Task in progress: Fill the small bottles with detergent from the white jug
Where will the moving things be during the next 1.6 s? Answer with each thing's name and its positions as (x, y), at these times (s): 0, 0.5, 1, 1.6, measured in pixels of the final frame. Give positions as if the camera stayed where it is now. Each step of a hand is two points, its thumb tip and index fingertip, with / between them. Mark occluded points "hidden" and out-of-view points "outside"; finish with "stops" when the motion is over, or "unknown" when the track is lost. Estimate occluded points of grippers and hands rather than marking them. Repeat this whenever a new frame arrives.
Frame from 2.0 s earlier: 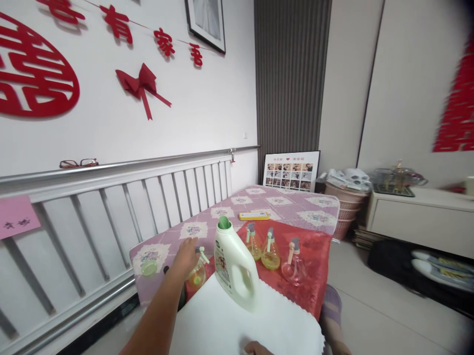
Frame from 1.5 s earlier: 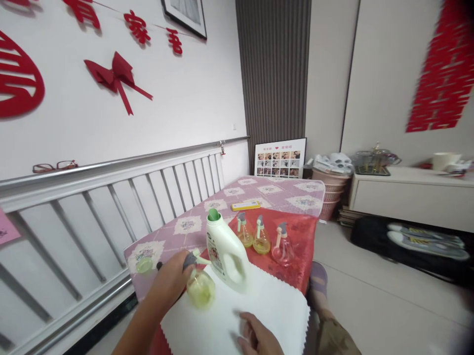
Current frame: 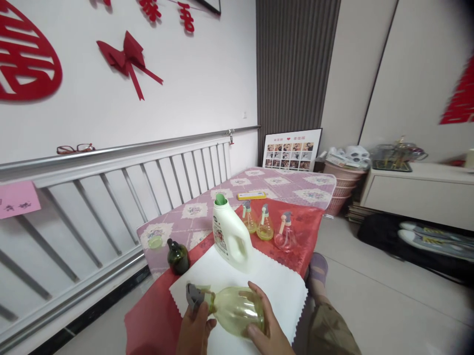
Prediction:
yellow-green translucent bottle: (238, 311) (235, 314) (235, 320) (232, 321)
grey and green spray head: (196, 297) (195, 290) (190, 287) (182, 282)
right hand: (246, 320)/(247, 285) (239, 341)/(243, 289) (254, 309)/(233, 296) (236, 354)/(233, 298)

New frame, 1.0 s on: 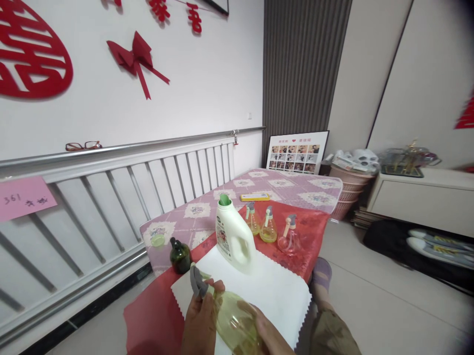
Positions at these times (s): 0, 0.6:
right hand: (257, 312)/(236, 298) outside/(235, 299)

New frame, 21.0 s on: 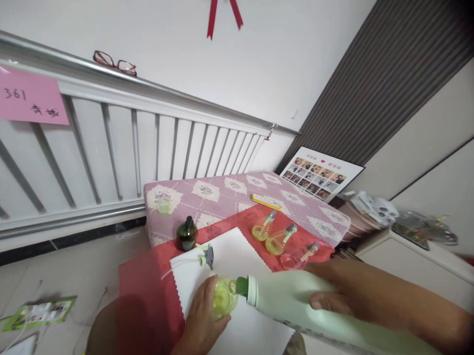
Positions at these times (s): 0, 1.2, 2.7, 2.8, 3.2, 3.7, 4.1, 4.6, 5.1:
yellow-green translucent bottle: (223, 298) (218, 295) (237, 295) (237, 295) (237, 295) (237, 295) (231, 296) stops
grey and green spray head: (207, 255) (207, 255) (226, 271) (232, 274) (266, 278) (310, 282) (263, 270) (241, 270) (238, 271)
left hand: (221, 316)/(214, 278) (216, 298)/(202, 270) (225, 279)/(216, 263) (228, 284)/(222, 267) unknown

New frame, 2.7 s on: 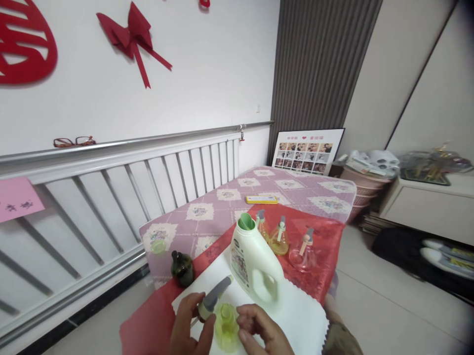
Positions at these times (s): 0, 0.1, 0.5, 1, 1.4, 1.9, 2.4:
yellow-green translucent bottle: (227, 329) (227, 329) (227, 329) (227, 329) (221, 327) (217, 324) (215, 326)
grey and green spray head: (212, 299) (217, 301) (247, 293) (287, 283) (242, 286) (229, 291) (227, 293)

